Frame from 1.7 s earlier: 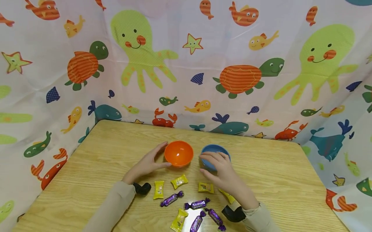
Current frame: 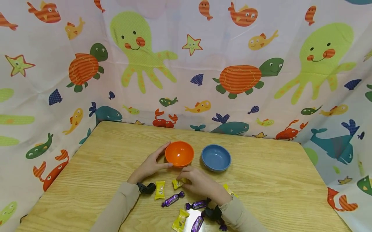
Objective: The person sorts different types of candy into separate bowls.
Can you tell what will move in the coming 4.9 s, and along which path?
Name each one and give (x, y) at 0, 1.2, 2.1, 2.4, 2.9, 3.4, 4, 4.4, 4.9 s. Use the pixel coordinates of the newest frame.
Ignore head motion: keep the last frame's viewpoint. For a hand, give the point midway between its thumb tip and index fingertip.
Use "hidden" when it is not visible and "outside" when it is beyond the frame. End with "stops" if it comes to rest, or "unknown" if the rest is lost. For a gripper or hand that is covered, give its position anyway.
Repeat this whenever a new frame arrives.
yellow wrapped candy: (178, 184) (178, 156) (175, 159) stops
right hand: (181, 182) (180, 156) (178, 159) (177, 156) (165, 167) (158, 184) (161, 185) (162, 187) (165, 188)

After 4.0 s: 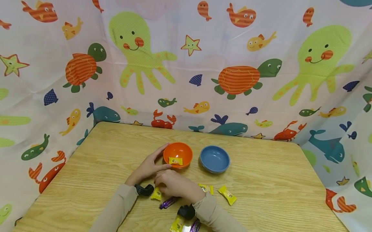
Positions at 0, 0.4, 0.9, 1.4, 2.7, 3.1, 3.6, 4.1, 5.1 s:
yellow wrapped candy: (156, 194) (156, 194) (157, 194) (160, 192) (173, 153) stops
right hand: (159, 186) (160, 189) (163, 190) (164, 188) (177, 153) (177, 155) (178, 156) (183, 153) (204, 188)

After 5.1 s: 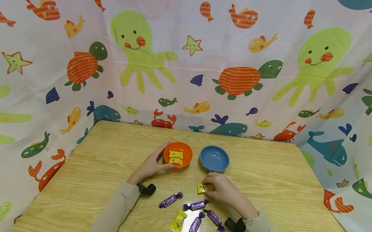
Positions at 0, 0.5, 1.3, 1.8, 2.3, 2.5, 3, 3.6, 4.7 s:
yellow wrapped candy: (202, 188) (202, 188) (197, 176) (186, 158) (176, 158) (175, 159) stops
right hand: (204, 188) (204, 187) (199, 175) (189, 159) (179, 158) (179, 160) (179, 161) (179, 160) (213, 171)

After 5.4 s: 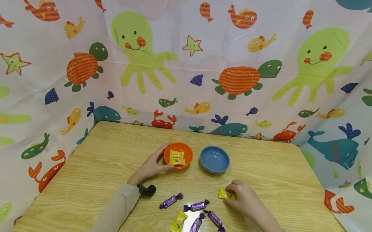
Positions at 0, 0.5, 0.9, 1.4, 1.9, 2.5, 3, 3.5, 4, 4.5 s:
yellow wrapped candy: (226, 195) (226, 194) (226, 193) (224, 186) (215, 171) (194, 155) (176, 152) stops
right hand: (225, 195) (226, 194) (226, 194) (224, 186) (214, 173) (195, 157) (179, 153) (178, 154) (178, 153) (179, 150)

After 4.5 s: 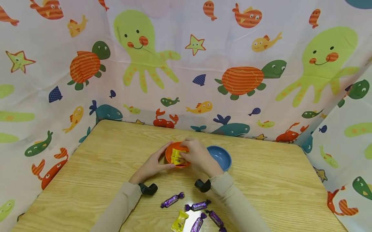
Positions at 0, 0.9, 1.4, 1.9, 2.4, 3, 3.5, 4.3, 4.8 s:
yellow wrapped candy: (180, 222) (180, 222) (179, 225) (177, 226) (175, 225) (173, 211) (176, 184) (177, 155) (176, 157)
right hand: (181, 150) (181, 193) (179, 219) (178, 221) (177, 221) (178, 208) (180, 183) (182, 155) (183, 157)

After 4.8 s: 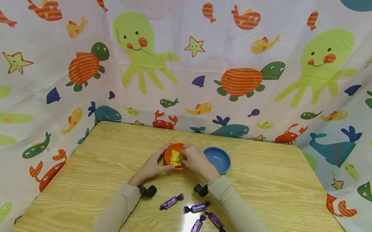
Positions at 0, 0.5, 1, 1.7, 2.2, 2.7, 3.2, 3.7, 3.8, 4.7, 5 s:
purple wrapped candy: (171, 202) (171, 202) (171, 202) (171, 202) (171, 202) (171, 203) (170, 205) (173, 211) (175, 212) (203, 190) (210, 178)
right hand: (183, 159) (182, 158) (182, 159) (184, 159) (182, 177) (176, 196) (174, 204) (178, 208) (179, 210) (205, 190) (213, 178)

